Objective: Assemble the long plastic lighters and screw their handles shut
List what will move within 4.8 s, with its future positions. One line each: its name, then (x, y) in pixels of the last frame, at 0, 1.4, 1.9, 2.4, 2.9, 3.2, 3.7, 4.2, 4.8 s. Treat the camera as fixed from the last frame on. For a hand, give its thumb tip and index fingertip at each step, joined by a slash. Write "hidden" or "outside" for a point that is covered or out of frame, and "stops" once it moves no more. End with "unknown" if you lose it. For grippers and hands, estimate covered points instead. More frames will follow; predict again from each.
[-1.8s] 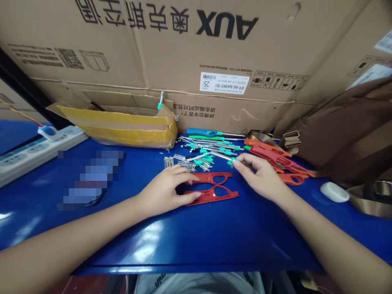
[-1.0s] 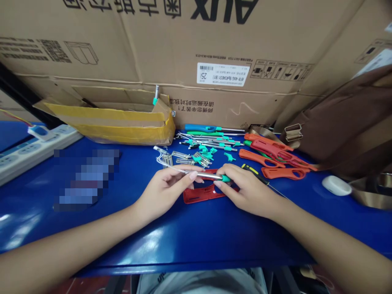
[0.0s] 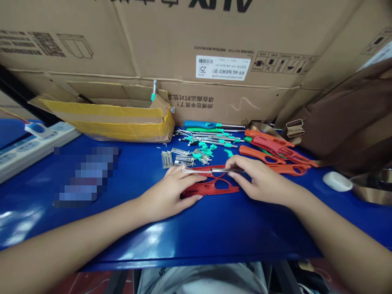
metal lighter nozzle tube with teal collar and wires: (220, 170) (223, 186) stops
red lighter handle half with igniter: (208, 188) (196, 186) stops
left hand: (199, 197)/(208, 180) (186, 193)/(190, 182) (190, 191)/(192, 182) (191, 192)/(193, 184) (190, 192)/(193, 184) (190, 192)/(194, 184) (191, 192)/(193, 185) (190, 191)/(198, 178) (190, 192)/(199, 177)
right hand: (230, 175)/(227, 175) (228, 187)/(230, 189) (228, 186)/(227, 186) (223, 186)/(223, 189) (226, 187)/(226, 189) (225, 186)/(227, 190) (228, 186)/(230, 194) (230, 186)/(232, 195) (226, 187)/(224, 193)

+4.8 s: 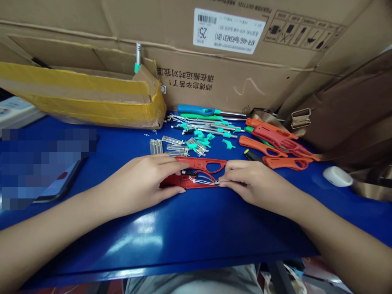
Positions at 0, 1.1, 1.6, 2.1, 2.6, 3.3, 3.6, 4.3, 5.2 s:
red lighter handle half with igniter: (190, 180) (194, 181) (195, 183) (195, 185) (195, 184) (196, 186) (192, 189) (195, 187) (193, 190)
left hand: (182, 188)/(192, 171) (187, 200)/(192, 185) (192, 210)/(200, 209) (192, 224)/(201, 214) (194, 212)/(197, 210) (194, 200)/(204, 194) (193, 184)/(197, 184) (188, 208)/(204, 202) (190, 187)/(196, 180)
right hand: (223, 182)/(221, 189) (222, 182)/(218, 182) (216, 187)/(212, 187) (221, 188)/(215, 190) (219, 186)/(215, 190) (217, 188)/(219, 190) (216, 187)/(218, 188) (216, 187)/(214, 189) (216, 188)/(214, 188)

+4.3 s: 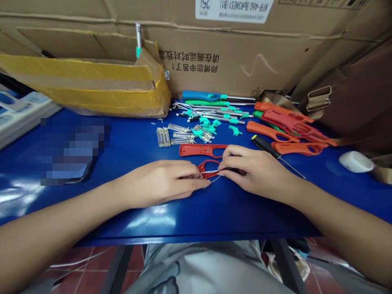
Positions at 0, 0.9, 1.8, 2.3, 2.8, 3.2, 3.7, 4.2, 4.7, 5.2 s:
metal lighter nozzle tube with teal collar and wires: (219, 171) (221, 170) (220, 171) (219, 172) (221, 171) (242, 168) stops
teal plastic trigger: (235, 130) (235, 130) (235, 130) (235, 130) (235, 130) (235, 130) (235, 130) (235, 130) (206, 167) (207, 174)
red lighter handle half with igniter: (201, 171) (199, 174) (197, 173) (198, 173) (197, 172) (201, 171) (202, 172) (201, 172) (185, 172) (185, 172)
left hand: (195, 189)/(210, 185) (196, 171)/(202, 165) (196, 172)/(198, 171) (195, 173)/(193, 172) (197, 171)/(203, 172) (195, 170)/(203, 168) (194, 169)/(202, 165) (193, 168)/(202, 162) (204, 176)/(211, 161) (205, 179)/(212, 168)
right hand: (222, 171)/(220, 173) (222, 172)/(219, 172) (223, 172)/(217, 174) (222, 173)/(217, 174) (223, 173)/(220, 174) (236, 142)/(231, 137) (244, 134)/(242, 134) (242, 135)/(241, 139) (219, 169)/(219, 172) (214, 174)/(211, 178)

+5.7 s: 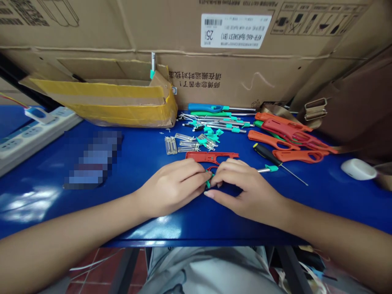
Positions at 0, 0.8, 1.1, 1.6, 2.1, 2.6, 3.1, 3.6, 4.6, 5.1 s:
teal plastic trigger: (209, 184) (212, 170) (217, 170) (215, 173) (215, 174) (215, 175) (216, 175) stops
red lighter handle half with igniter: (192, 177) (192, 177) (199, 176) (203, 178) (203, 179) (203, 179) (204, 180) (206, 179) stops
left hand: (206, 185)/(210, 179) (207, 176)/(207, 176) (202, 176)/(204, 170) (202, 178)/(204, 177) (202, 178)/(204, 178) (204, 178)/(204, 177) (206, 188)/(205, 177) (207, 187)/(209, 176) (207, 188)/(212, 178) (207, 187)/(212, 178)
right hand: (208, 191)/(215, 190) (222, 175)/(220, 176) (227, 174)/(228, 178) (227, 176)/(225, 181) (229, 176)/(223, 183) (227, 177)/(224, 182) (227, 177)/(226, 180) (230, 178)/(230, 181) (230, 182)/(228, 185) (230, 180)/(230, 185)

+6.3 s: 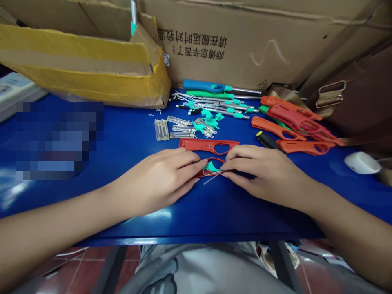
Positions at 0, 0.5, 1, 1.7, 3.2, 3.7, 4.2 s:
left hand: (199, 178)/(207, 167) (200, 182)/(214, 170) stops
right hand: (227, 172)/(223, 173) (225, 178)/(222, 177) (223, 179)/(222, 180) (227, 174)/(229, 180) (225, 175)/(219, 179) (225, 175)/(220, 179) (226, 173)/(222, 178)

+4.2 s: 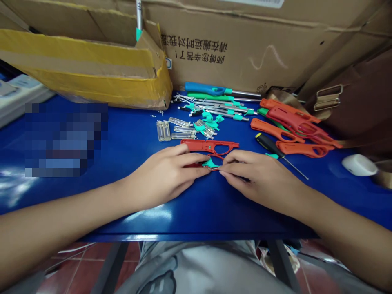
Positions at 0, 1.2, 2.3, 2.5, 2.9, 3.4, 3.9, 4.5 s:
clear lighter gas tank: hidden (161, 130) (204, 157) (207, 161) stops
left hand: (199, 176)/(212, 171) (172, 132)/(173, 127) (197, 161)/(206, 159) (198, 164)/(205, 162) (198, 164)/(207, 164) (197, 157)/(200, 165) stops
right hand: (225, 173)/(222, 178) (226, 171)/(221, 176) (225, 168)/(221, 174) (221, 163)/(220, 170) (222, 163)/(222, 168) (224, 163)/(220, 167) (224, 166)/(220, 173) (225, 167)/(222, 173)

